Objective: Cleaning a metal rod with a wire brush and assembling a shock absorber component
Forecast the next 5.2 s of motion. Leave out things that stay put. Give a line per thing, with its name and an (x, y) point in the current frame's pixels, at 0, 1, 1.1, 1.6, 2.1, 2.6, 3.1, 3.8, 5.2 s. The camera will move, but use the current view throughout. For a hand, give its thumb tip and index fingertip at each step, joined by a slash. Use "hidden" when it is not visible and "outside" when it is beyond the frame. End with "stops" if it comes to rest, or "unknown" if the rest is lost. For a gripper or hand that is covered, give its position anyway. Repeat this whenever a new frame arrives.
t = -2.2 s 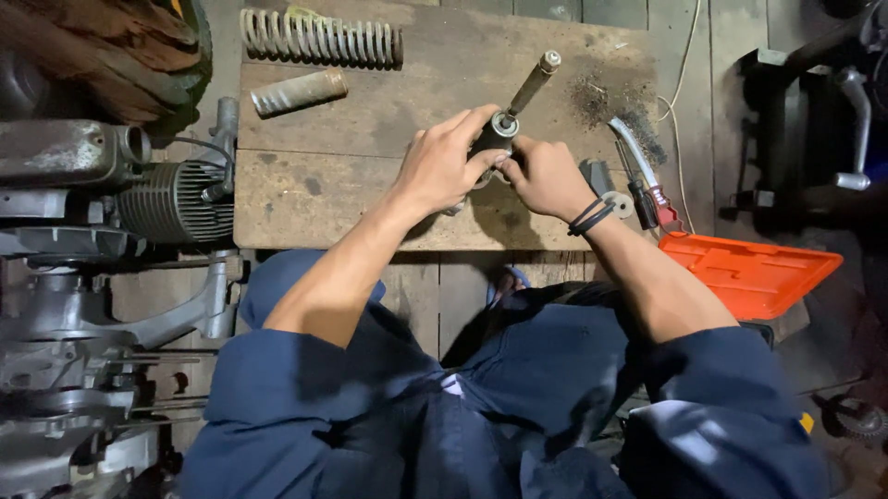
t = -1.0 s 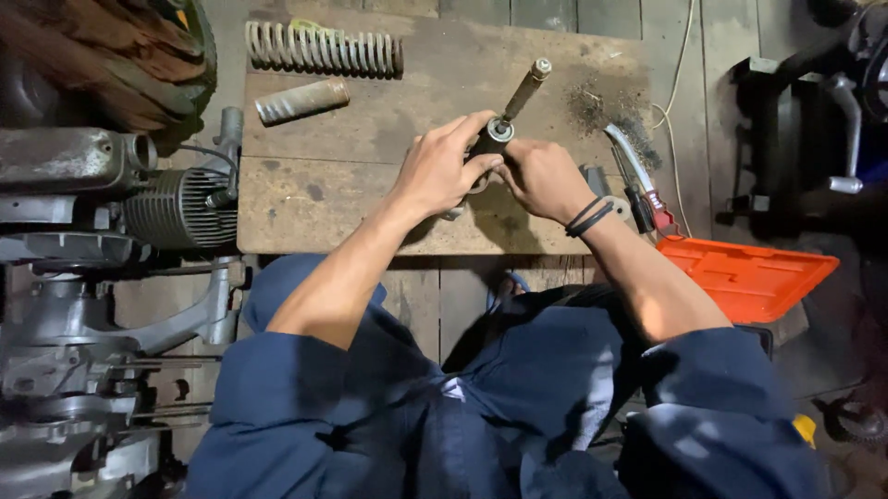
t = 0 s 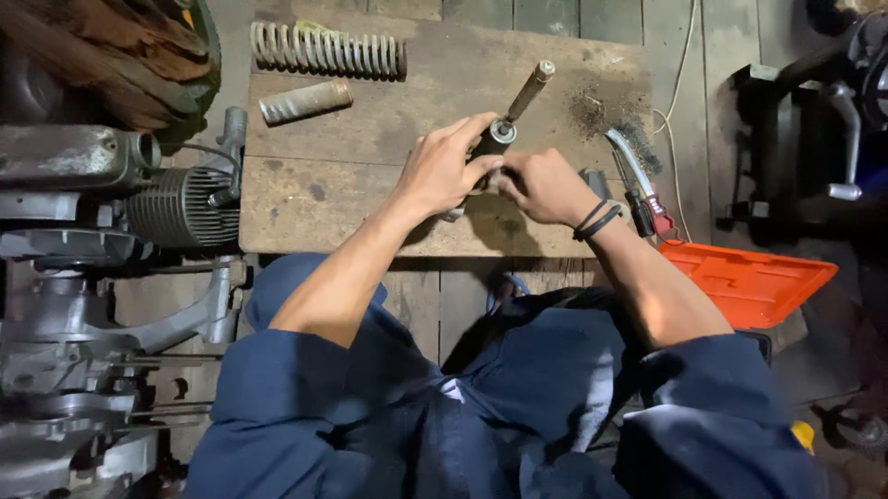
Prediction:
right hand: (498, 184)/(507, 184) (490, 190)/(506, 192) (488, 185)/(503, 190) (509, 168)/(518, 161) (521, 179)/(531, 174) (517, 166)/(528, 162) (514, 180)/(523, 171) (514, 155)/(519, 153) (523, 163)/(531, 161)

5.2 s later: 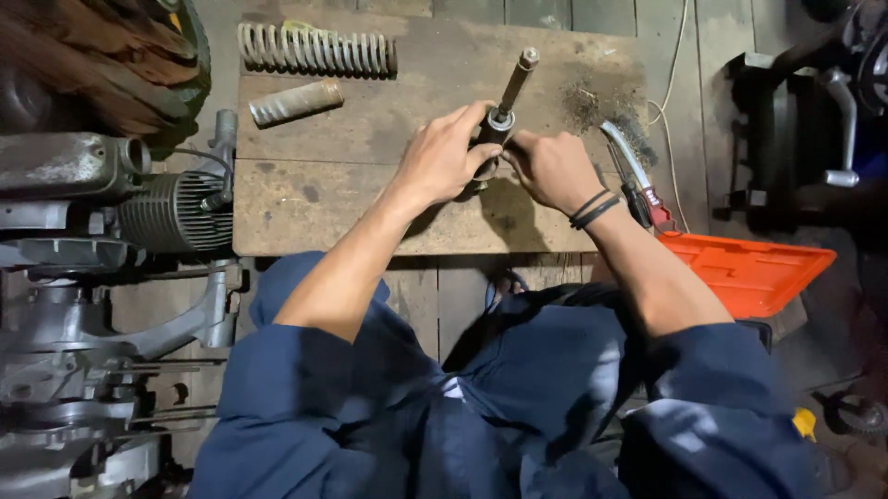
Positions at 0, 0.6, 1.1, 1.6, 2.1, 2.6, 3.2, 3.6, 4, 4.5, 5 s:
shock absorber with metal rod: (495, 129) (489, 124) (486, 121) (486, 121) (485, 120) (483, 118) (484, 123) (482, 118) (482, 122) (481, 120) (476, 116)
small thin scraping tool: (506, 152) (502, 162) (498, 153) (499, 156) (500, 163) (497, 149) (497, 161) (497, 152) (504, 146) (520, 135) (522, 125)
left hand: (496, 151)/(494, 116) (493, 151)/(481, 123) (492, 147)/(475, 123) (493, 147)/(475, 122) (490, 147)/(471, 125) (488, 144)/(471, 121) (489, 150)/(474, 126) (486, 144)/(469, 122) (488, 150)/(468, 127) (484, 151)/(467, 128) (471, 168)/(451, 137)
right hand: (515, 159)/(522, 157) (509, 176)/(518, 169) (506, 173)/(518, 165) (506, 159)/(515, 163) (508, 162)/(514, 168) (503, 148)/(511, 152) (506, 161)/(511, 164) (504, 154)/(511, 157) (513, 151)/(520, 146) (531, 134)/(529, 130) (535, 125)/(527, 119)

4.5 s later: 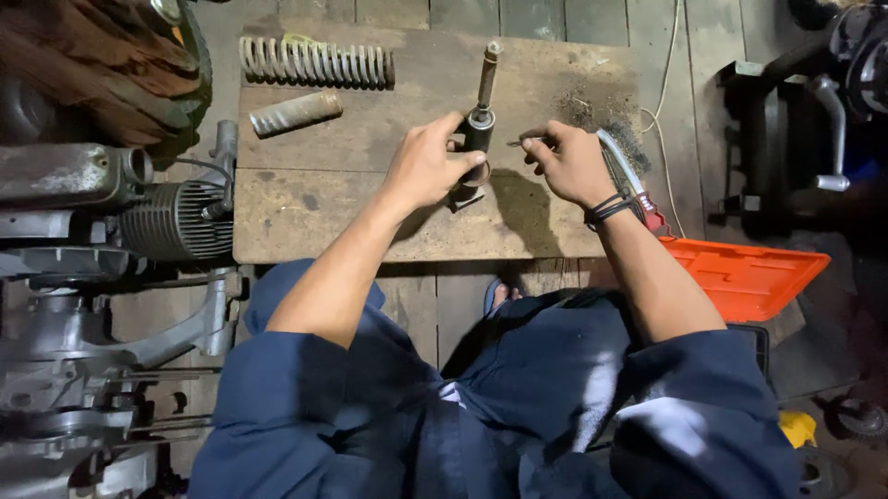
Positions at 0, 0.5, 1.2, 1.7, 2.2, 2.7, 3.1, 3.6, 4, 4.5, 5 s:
shock absorber with metal rod: (479, 129) (474, 124) (468, 119) (483, 132) (485, 139) (484, 137) (486, 139) (484, 138) (454, 135) (415, 141) (421, 119)
small thin scraping tool: (518, 143) (519, 133) (524, 136) (505, 155) (499, 158) (500, 156) (499, 161) (503, 155) (500, 151) (450, 160) (468, 132)
left hand: (482, 159)/(465, 136) (470, 175)/(450, 146) (469, 169)/(454, 146) (492, 156)/(484, 117) (486, 163)/(484, 124) (491, 163)/(489, 119) (490, 164)/(488, 121) (488, 163)/(486, 122) (465, 154)/(453, 124) (425, 165)/(413, 128) (428, 138)/(413, 99)
right hand: (528, 142)/(527, 138) (532, 133)/(524, 128) (539, 136)/(533, 131) (516, 154)/(519, 152) (508, 166)/(511, 168) (500, 159)/(506, 159) (499, 166)/(511, 161) (504, 156)/(508, 155) (506, 165)/(513, 151) (466, 154)/(468, 156) (469, 130)/(468, 122)

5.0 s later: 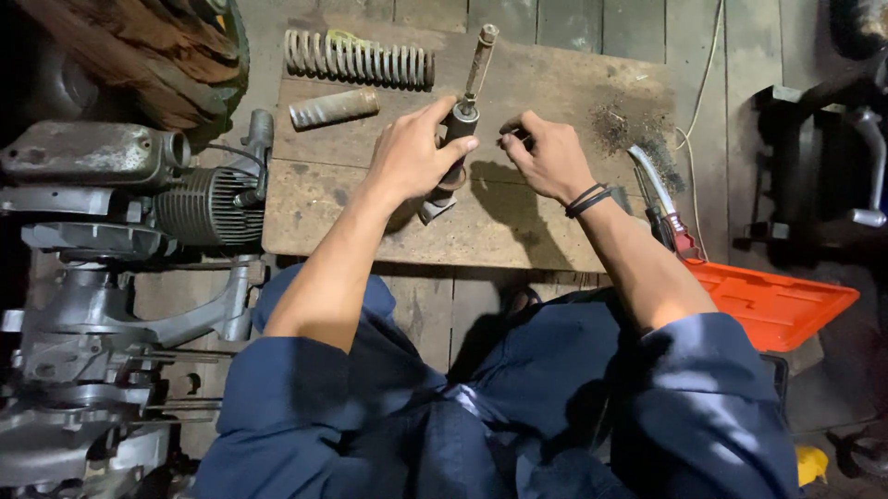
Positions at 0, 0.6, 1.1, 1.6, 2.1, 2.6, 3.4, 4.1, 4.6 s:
shock absorber with metal rod: (462, 125) (450, 122) (452, 122) (459, 120) (459, 122) (461, 120) (478, 133) (481, 135) (475, 126)
small thin scraping tool: (505, 140) (466, 159) (465, 157) (469, 162) (470, 158) (470, 160) (488, 162) (492, 165) (477, 170)
left hand: (468, 145)/(455, 104) (463, 134)/(439, 95) (463, 135)/(445, 97) (468, 136)/(451, 98) (471, 139)/(450, 94) (468, 141)/(452, 93) (480, 153)/(481, 110) (483, 158)/(487, 114) (482, 147)/(473, 98)
right hand: (507, 139)/(506, 130) (471, 161)/(479, 148) (463, 159)/(476, 152) (469, 168)/(486, 164) (468, 161)/(486, 158) (473, 167)/(489, 164) (490, 165)/(505, 161) (487, 159)/(501, 155) (477, 179)/(479, 171)

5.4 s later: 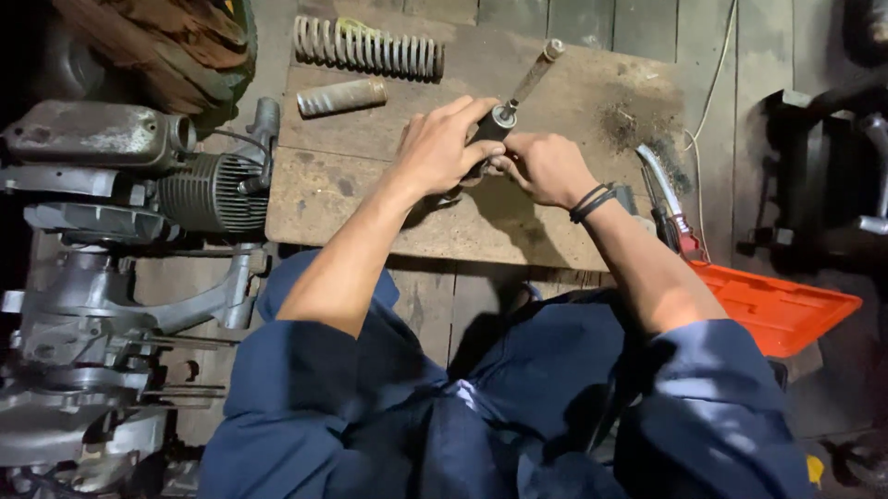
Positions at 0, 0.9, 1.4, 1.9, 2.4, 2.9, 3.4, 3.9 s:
shock absorber with metal rod: (497, 125) (487, 115) (481, 111) (480, 112) (472, 111) (475, 112) (468, 110) (475, 118)
left hand: (502, 148)/(500, 104) (503, 137)/(480, 94) (498, 132)/(474, 92) (497, 132)/(474, 94) (487, 130)/(467, 87) (486, 134)/(468, 84) (484, 131)/(464, 92) (489, 139)/(468, 85)
right hand: (498, 161)/(515, 160) (493, 153)/(508, 156) (481, 171)/(499, 168) (485, 156)/(507, 160) (483, 168)/(496, 173) (490, 171)/(492, 162) (477, 180)/(464, 175) (520, 166)/(501, 171)

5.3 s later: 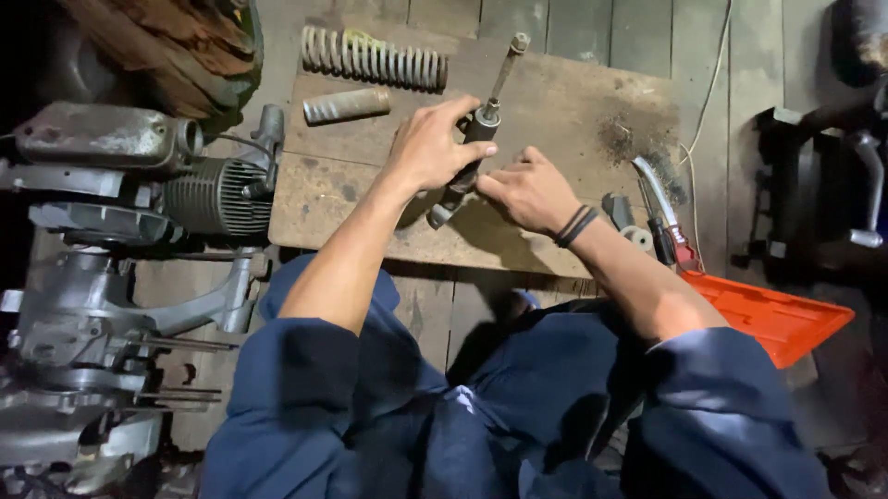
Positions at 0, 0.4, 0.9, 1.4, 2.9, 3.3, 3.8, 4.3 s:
shock absorber with metal rod: (483, 126) (483, 125) (487, 131) (490, 130) (464, 123) (472, 131) stops
small thin scraping tool: (476, 182) (481, 181) (484, 183) (493, 176) (494, 179) (493, 176) (504, 175) (512, 166)
left hand: (494, 148)/(478, 100) (496, 147)/(480, 99) (489, 155)/(481, 114) (493, 154)/(486, 109) (477, 147)/(460, 136) stops
right hand: (498, 186)/(492, 191) (508, 184)/(504, 192) (502, 186)/(487, 178) (509, 178)/(500, 159) (506, 178)/(511, 171) (498, 182)/(503, 178) (509, 179)/(526, 173) (521, 167)/(535, 164)

